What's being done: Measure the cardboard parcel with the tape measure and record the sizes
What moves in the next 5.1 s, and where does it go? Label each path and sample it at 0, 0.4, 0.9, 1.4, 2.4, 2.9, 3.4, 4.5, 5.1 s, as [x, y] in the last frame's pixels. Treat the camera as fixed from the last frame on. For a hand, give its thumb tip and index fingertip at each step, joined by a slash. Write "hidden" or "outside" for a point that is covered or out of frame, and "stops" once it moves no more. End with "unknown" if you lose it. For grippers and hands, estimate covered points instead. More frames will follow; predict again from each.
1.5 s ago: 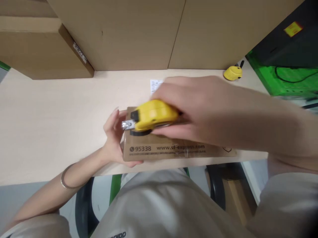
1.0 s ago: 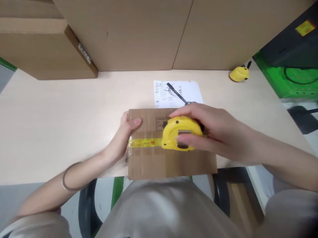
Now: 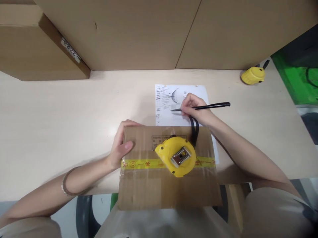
right hand: [176, 107]/[184, 106] [169, 114]/[180, 111] [170, 113]/[181, 112] [172, 119]/[181, 118] [170, 110]/[182, 112] [170, 120]/[182, 118] [170, 110]/[182, 112] [170, 112]/[183, 112] [171, 118]/[183, 117]

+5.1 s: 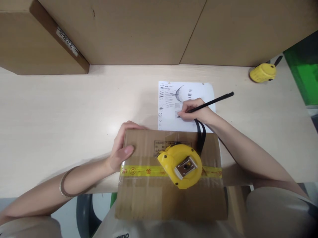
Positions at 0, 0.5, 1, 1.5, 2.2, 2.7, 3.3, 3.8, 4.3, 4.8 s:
right hand: [173, 118]/[186, 116] [173, 110]/[185, 111] [176, 119]/[186, 117] [175, 112]/[186, 112] [176, 115]/[187, 114] [177, 112]/[188, 112] [177, 114]/[189, 113] [176, 110]/[187, 111] [178, 110]/[189, 111] [180, 111]/[189, 111]

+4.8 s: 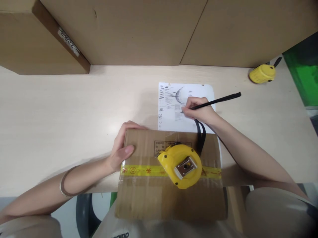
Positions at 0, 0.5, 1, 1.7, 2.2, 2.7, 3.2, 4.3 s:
brown cardboard parcel with yellow tape: [171, 173] [171, 173] [171, 173] [171, 173] [171, 172] [171, 172] [171, 168] [176, 166]
yellow tape measure with black strap: [182, 166] [182, 166] [182, 166] [182, 166] [182, 166] [182, 166] [182, 166] [128, 173]
black pen: [211, 103] [211, 104] [212, 103] [213, 102] [213, 102] [211, 96] [189, 107] [189, 107]
left hand: [133, 150]/[141, 130] [133, 150]/[142, 130] [133, 150]/[142, 130] [132, 149]/[141, 130] [133, 150]/[142, 130] [132, 149]/[141, 130] [132, 145]/[145, 138] [121, 140]/[143, 139]
right hand: [180, 111]/[189, 112] [179, 113]/[189, 113] [178, 112]/[190, 112] [180, 115]/[191, 114] [181, 115]/[191, 114] [182, 116]/[196, 116] [196, 101]/[200, 107] [120, 173]/[112, 160]

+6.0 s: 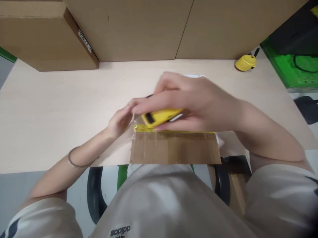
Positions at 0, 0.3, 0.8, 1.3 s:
yellow tape measure with black strap: [163, 115] [228, 154] [210, 167] [203, 92]
left hand: [126, 105]/[146, 102] [175, 185]/[190, 141] [179, 180]/[183, 162] [184, 187]/[199, 164]
right hand: [153, 128]/[131, 115] [220, 166]/[216, 164] [208, 168]/[207, 171] [202, 99]/[190, 102]

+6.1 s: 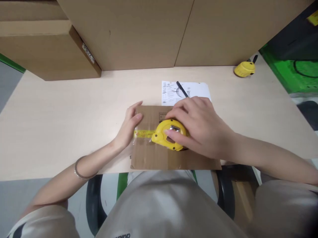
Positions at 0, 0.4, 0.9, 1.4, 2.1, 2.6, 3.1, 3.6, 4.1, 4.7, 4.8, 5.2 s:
brown cardboard parcel with yellow tape: [175, 138] [174, 140] [174, 145] [174, 147] [174, 149] [174, 149] [175, 149] [174, 150] [174, 149] [175, 147] stops
yellow tape measure with black strap: [171, 135] [170, 144] stops
black pen: [183, 91] [183, 90] [198, 86] [202, 93] [200, 93] [200, 94] [202, 92] [198, 94] [198, 88] [185, 95] stops
left hand: [139, 113]/[142, 104] [139, 114]/[144, 114] [138, 118]/[146, 115] [139, 123]/[149, 116] [137, 123]/[148, 116] [138, 122]/[147, 117] [138, 122]/[147, 116] [138, 122]/[148, 116] [138, 123]/[147, 117] [139, 124]/[151, 120] [137, 123]/[152, 123] [125, 115]/[152, 123]
right hand: [167, 125]/[170, 119] [179, 95]/[190, 98] [181, 85]/[183, 93] [174, 104]/[185, 104] [175, 109]/[185, 107] [177, 107]/[185, 106] [177, 110]/[186, 106] [176, 109]/[183, 107] [177, 108]/[187, 105] [193, 87]/[196, 93] [180, 129]/[177, 109] [163, 164]/[168, 129]

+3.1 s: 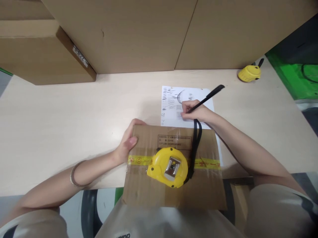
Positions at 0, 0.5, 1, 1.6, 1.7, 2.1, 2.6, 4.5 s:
yellow tape measure with black strap: [169, 167] [169, 167] [169, 167] [169, 167] [169, 167] [167, 173] [136, 153] [243, 222]
black pen: [204, 101] [200, 103] [200, 97] [185, 103] stops
left hand: [134, 137]/[144, 127] [134, 137]/[145, 127] [134, 138]/[144, 128] [135, 139]/[149, 135] [133, 139]/[150, 138] [119, 132]/[149, 138] [117, 128]/[146, 129] [154, 235]/[175, 216]
right hand: [176, 118]/[187, 114] [176, 117]/[183, 115] [177, 116]/[187, 113] [194, 96]/[197, 102] [181, 155]/[177, 125] [160, 195]/[166, 154] [132, 166]/[118, 147] [231, 221]/[229, 224]

